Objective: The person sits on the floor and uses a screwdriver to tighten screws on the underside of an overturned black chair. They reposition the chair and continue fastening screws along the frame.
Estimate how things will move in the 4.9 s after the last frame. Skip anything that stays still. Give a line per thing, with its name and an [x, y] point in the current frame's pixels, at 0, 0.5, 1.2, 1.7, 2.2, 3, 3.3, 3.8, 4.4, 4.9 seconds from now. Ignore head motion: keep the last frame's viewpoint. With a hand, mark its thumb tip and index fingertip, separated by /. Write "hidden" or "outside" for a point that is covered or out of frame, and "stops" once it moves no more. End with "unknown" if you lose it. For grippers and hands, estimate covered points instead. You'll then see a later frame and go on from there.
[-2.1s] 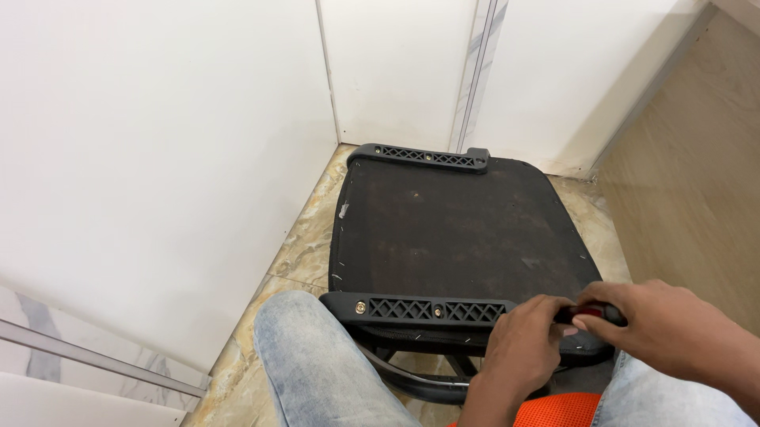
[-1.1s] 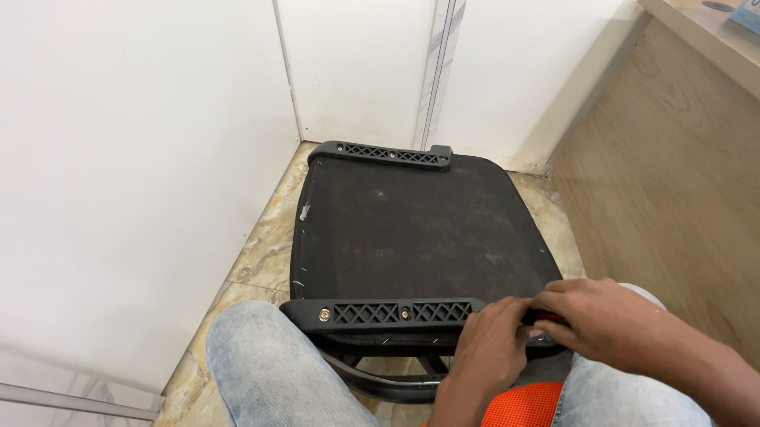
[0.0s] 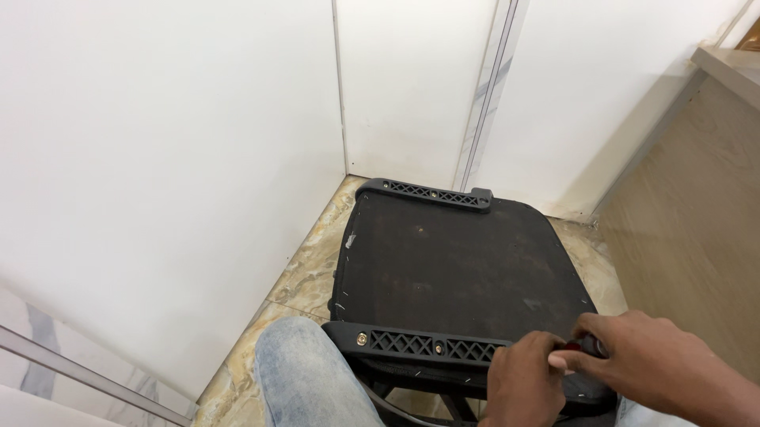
red and black screwdriver: [579, 346] [588, 350] [578, 349] [566, 346] [581, 359] [584, 353] [568, 356] [580, 358] [586, 350] [585, 359]
right hand: [567, 361]/[602, 371] [585, 373]/[603, 366] [567, 367]/[574, 355] [554, 351]/[562, 345] [574, 377]/[591, 364] [581, 370]/[594, 359] [560, 373]/[565, 359] [576, 373]/[580, 351] [582, 363]/[611, 367] [576, 371]/[594, 367]

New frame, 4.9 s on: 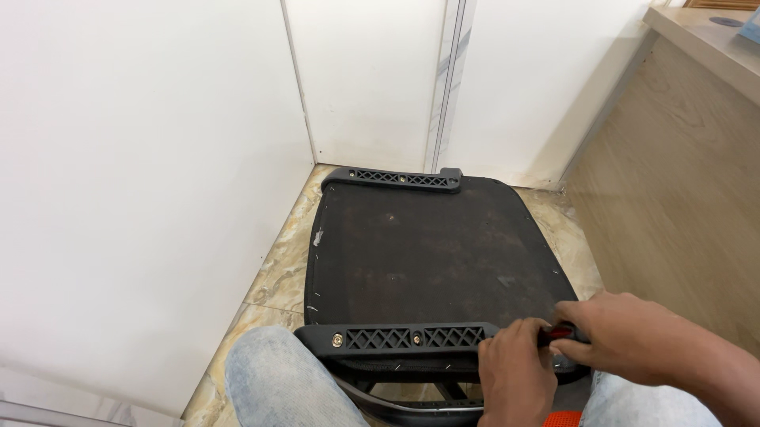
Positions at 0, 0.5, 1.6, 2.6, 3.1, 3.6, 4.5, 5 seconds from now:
red and black screwdriver: [558, 333] [559, 337] [553, 323] [559, 321] [571, 322] [566, 324] [550, 313] [563, 319]
left hand: [548, 344]/[544, 330] [556, 350]/[547, 332] [548, 341]/[544, 330] [553, 342]/[540, 335] [552, 338]/[549, 324] [554, 346]/[540, 331] [518, 324]/[526, 329] [529, 315]/[559, 322]
right hand: [550, 348]/[567, 341] [551, 350]/[579, 353] [554, 339]/[571, 332] [550, 340]/[573, 328] [565, 332]/[584, 318] [573, 340]/[586, 316] [565, 302]/[573, 296] [568, 327]/[585, 313]

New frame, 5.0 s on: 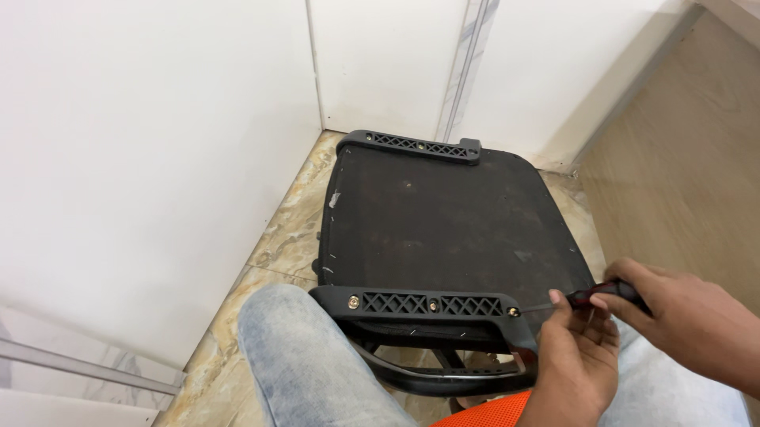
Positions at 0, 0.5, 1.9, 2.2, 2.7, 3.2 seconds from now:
red and black screwdriver: [589, 297] [587, 305] [575, 303] [580, 308] [588, 324] [596, 325]
left hand: [553, 292]/[584, 300] [548, 298]/[577, 305] [538, 294]/[561, 306] [541, 297]/[564, 309] [548, 305]/[578, 315] [564, 304]/[589, 315]
right hand: [596, 304]/[612, 292] [581, 315]/[583, 292] [574, 315]/[572, 298] [592, 326]/[605, 316] [587, 334]/[577, 309] [601, 344]/[600, 311]

